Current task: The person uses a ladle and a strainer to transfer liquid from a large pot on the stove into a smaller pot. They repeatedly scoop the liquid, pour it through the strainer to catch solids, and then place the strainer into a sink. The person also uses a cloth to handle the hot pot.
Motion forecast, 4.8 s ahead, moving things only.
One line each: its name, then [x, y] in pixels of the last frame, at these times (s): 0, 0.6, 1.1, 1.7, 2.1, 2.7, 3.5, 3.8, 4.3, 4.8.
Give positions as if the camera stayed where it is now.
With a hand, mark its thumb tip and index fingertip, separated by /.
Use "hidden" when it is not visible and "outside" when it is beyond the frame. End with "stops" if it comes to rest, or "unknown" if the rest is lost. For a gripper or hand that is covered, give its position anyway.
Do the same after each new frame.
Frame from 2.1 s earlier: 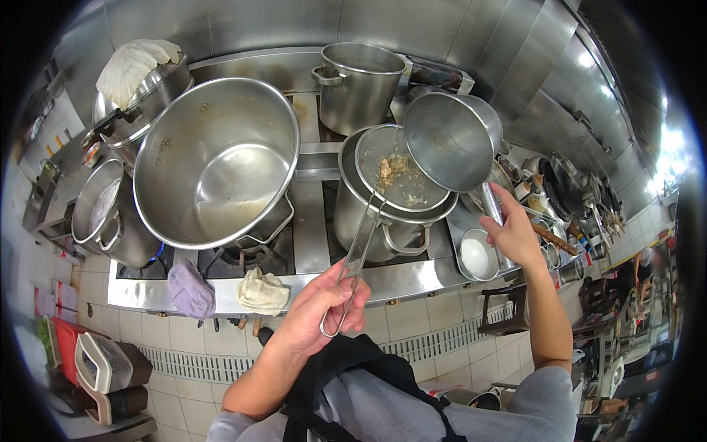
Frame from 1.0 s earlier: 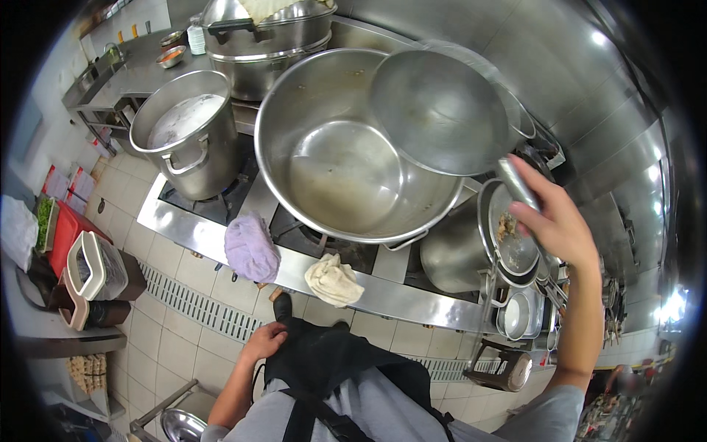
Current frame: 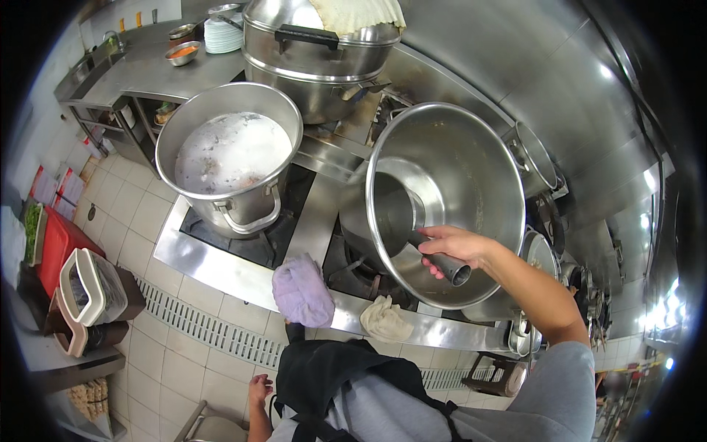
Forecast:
steel saucepan-shaped ladle: [395, 217] [492, 199] [597, 249] [588, 274] [584, 273] [577, 273] [582, 270] [597, 270] [608, 275] [608, 276]
long-handled mesh strainer: [540, 256] [540, 256] [540, 256] [534, 272] [536, 274] [533, 272] [532, 270] [539, 260] stops
left hand: [263, 377]/[267, 375] [260, 376]/[263, 376] [395, 368]/[399, 359] [524, 372]/[523, 357] [519, 377]/[522, 367] [524, 364]/[527, 352] [521, 364]/[529, 345] [523, 370]/[534, 346] [515, 374]/[529, 347] [510, 373]/[525, 346]
right hand: [423, 251]/[414, 244] [538, 263]/[512, 248] [609, 302]/[597, 284] [590, 319]/[585, 300] [584, 318]/[582, 298] [573, 324]/[578, 299] [570, 327]/[580, 302] [583, 322]/[591, 299] [602, 319]/[597, 299] [603, 318]/[597, 300]

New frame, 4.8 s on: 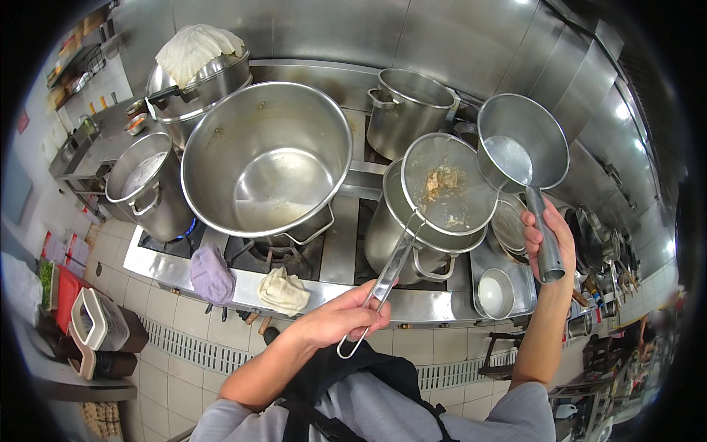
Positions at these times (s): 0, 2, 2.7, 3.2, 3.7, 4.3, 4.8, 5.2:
steel saucepan-shaped ladle: [521, 144] [89, 245] [85, 203] [68, 178] [68, 156] [85, 159] [90, 160] [91, 159]
long-handled mesh strainer: [449, 183] [55, 311] [97, 322] [46, 301] [28, 220] [73, 158] [94, 165] [98, 160]
left hand: [375, 319]/[401, 280] [73, 348]/[73, 343] [99, 345]/[100, 344] [43, 328]/[46, 332] [27, 245]/[26, 247] [53, 180]/[56, 180] [69, 179]/[72, 179] [70, 165]/[74, 162]
right hand: [550, 209]/[533, 189] [79, 265]/[85, 257] [70, 213]/[77, 211] [62, 180]/[66, 180] [62, 159]/[65, 160] [77, 163]/[78, 165] [79, 167]/[84, 168] [67, 190]/[73, 190]

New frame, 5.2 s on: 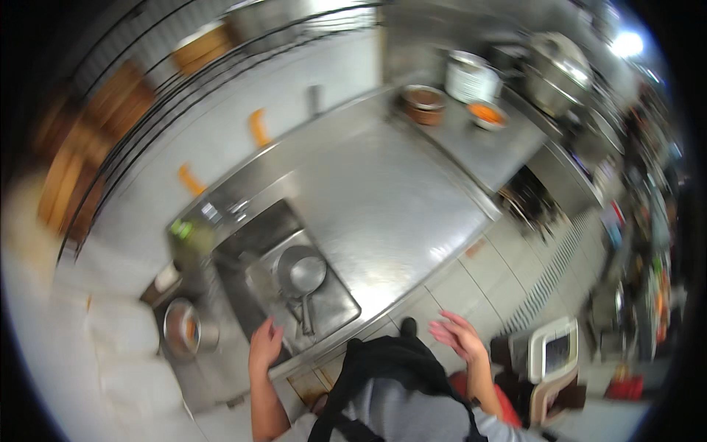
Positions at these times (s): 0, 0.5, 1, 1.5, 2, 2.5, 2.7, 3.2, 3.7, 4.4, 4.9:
left hand: [282, 331]/[274, 318] [265, 226]/[261, 226] [238, 191]/[244, 191] [252, 232]/[256, 229] [271, 261]/[273, 259] [269, 244]/[272, 246] [270, 266]/[271, 266] [280, 301]/[276, 296] [438, 200]/[440, 194] [540, 230]/[538, 226] [592, 256]/[590, 256]
right hand: [445, 323]/[440, 313] [511, 330]/[508, 325] [488, 344]/[485, 340] [317, 248]/[314, 246] [250, 230]/[259, 233] [256, 212]/[253, 207] [252, 206]/[254, 207] [370, 260]/[362, 251] [499, 331]/[504, 326] [510, 345]/[506, 345] [540, 338]/[538, 338]

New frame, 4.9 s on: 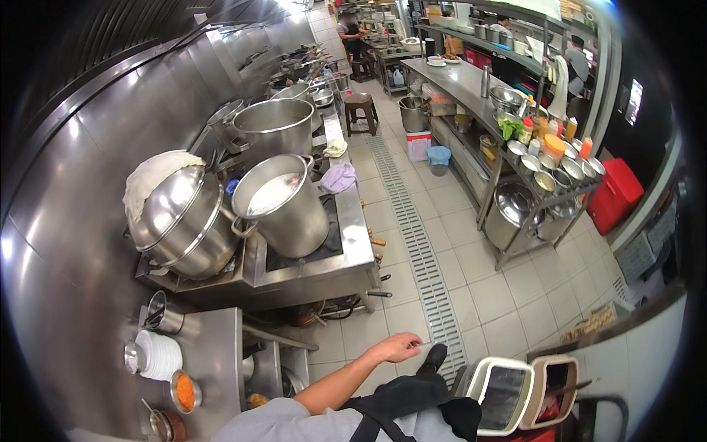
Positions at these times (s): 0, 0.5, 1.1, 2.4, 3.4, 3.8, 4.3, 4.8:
large wide steel stockpot: [275, 130] [275, 130] [275, 130] [276, 126] [311, 101] [388, 119] [500, 197] [553, 306]
left hand: [417, 351]/[418, 342] [455, 227]/[453, 225] [395, 137]/[394, 136] [308, 126]/[312, 132] [350, 105]/[352, 111] [444, 112]/[443, 116] [532, 152]/[532, 155] [600, 241]/[598, 242]
right hand: [466, 413]/[464, 413] [503, 288]/[501, 290] [478, 214]/[476, 216] [252, 105]/[248, 107] [267, 83]/[268, 76] [326, 97]/[324, 91] [456, 207]/[441, 215] [506, 373]/[488, 380]

